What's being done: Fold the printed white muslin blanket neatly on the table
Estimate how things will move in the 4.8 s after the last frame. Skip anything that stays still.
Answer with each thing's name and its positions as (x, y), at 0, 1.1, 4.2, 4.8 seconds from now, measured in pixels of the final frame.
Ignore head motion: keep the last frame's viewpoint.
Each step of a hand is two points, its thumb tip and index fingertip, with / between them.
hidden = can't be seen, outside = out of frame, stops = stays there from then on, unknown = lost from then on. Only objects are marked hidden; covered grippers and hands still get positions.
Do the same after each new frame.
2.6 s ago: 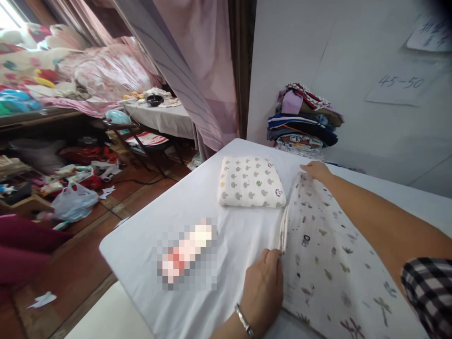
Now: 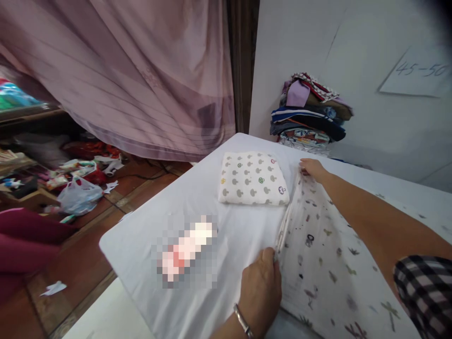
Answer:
white muslin blanket with plant print: (340, 264) outside (450, 309) (428, 294)
left hand: (274, 263)/(277, 261) (269, 255)/(271, 254) (268, 263)/(263, 265) (263, 298)/(263, 272)
right hand: (301, 164)/(299, 161) (278, 237)/(276, 221) outside outside/(336, 338)

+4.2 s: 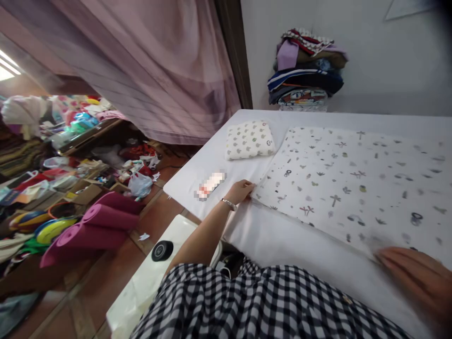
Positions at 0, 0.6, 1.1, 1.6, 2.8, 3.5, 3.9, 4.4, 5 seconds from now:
white muslin blanket with plant print: (362, 184) (346, 177) (340, 174) (338, 173) (338, 173) (330, 172) (327, 171) stops
left hand: (255, 185)/(254, 188) (253, 203)/(254, 192) (250, 199)/(252, 192) (249, 201)/(252, 200) (252, 202)/(251, 201) (253, 201)/(252, 202) (255, 200)/(253, 201) (255, 199)/(252, 199) (254, 198)/(252, 194)
right hand: (386, 271)/(369, 258) (299, 222)/(297, 217) (300, 219)/(296, 214) (300, 219)/(296, 214) (296, 217)/(292, 214) (261, 198)/(261, 199) (258, 201)/(261, 201) (260, 198)/(262, 201) (258, 201)/(262, 204)

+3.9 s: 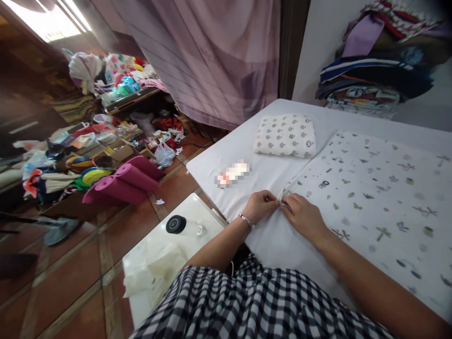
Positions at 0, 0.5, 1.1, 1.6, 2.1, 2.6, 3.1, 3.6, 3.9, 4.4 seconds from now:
white muslin blanket with plant print: (388, 198) (385, 200) (386, 200) (387, 201) (392, 203) stops
left hand: (278, 203)/(275, 203) (279, 202)/(275, 200) (278, 200)/(276, 196) (276, 200)/(276, 194) (273, 196)/(273, 194) (276, 201)/(274, 203) (282, 199)/(276, 193) (284, 203)/(278, 192) stops
right hand: (282, 205)/(284, 206) (286, 203)/(286, 206) (282, 205)/(285, 209) (283, 205)/(283, 204) (290, 200)/(291, 201) (293, 202)/(292, 202) (285, 203)/(287, 206) (285, 205)/(284, 206) (287, 206)/(282, 203) (292, 213)/(279, 204)

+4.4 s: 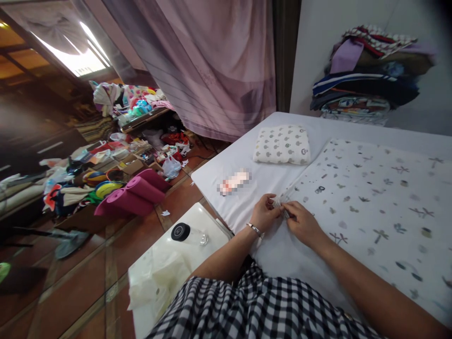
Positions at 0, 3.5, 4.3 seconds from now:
white muslin blanket with plant print: (384, 205) (415, 226) (371, 212)
left hand: (285, 206)/(277, 197) (272, 212)/(275, 202) (276, 221)/(284, 210)

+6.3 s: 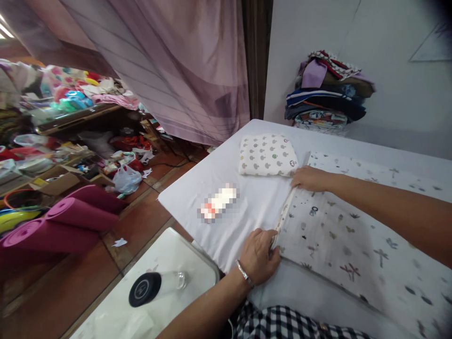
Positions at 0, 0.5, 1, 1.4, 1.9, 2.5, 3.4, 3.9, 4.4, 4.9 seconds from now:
white muslin blanket with plant print: (370, 232) (369, 231) (369, 231) (370, 232) (378, 241) (377, 236) (378, 236) (375, 236) (370, 235) (368, 235)
left hand: (275, 250)/(279, 236) (275, 249)/(278, 235) (272, 247)/(278, 235) (272, 250)/(278, 236) (287, 260)/(294, 247) (284, 258)/(289, 242) (280, 256)/(286, 240) (271, 248)/(275, 232) stops
right hand: (296, 186)/(298, 190) (299, 186)/(300, 189) (299, 184)/(299, 188) (299, 185)/(293, 188) (309, 188)/(299, 189) (313, 188)/(303, 194) (312, 189)/(306, 195) (304, 183)/(300, 190) (298, 184)/(293, 189) (293, 183)/(290, 189)

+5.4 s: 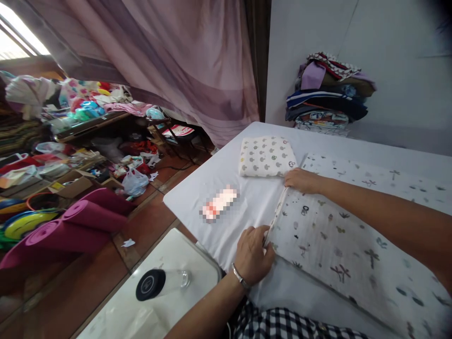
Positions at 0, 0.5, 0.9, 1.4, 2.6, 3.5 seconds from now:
left hand: (266, 246)/(271, 231) (266, 248)/(271, 232) (272, 253)/(278, 238) (267, 250)/(272, 232) (281, 261)/(289, 242) (265, 249)/(271, 230)
right hand: (293, 185)/(289, 190) (296, 186)/(288, 189) (299, 187)/(288, 189) (293, 186)/(286, 189) (303, 188)/(293, 189) (293, 186)/(284, 189)

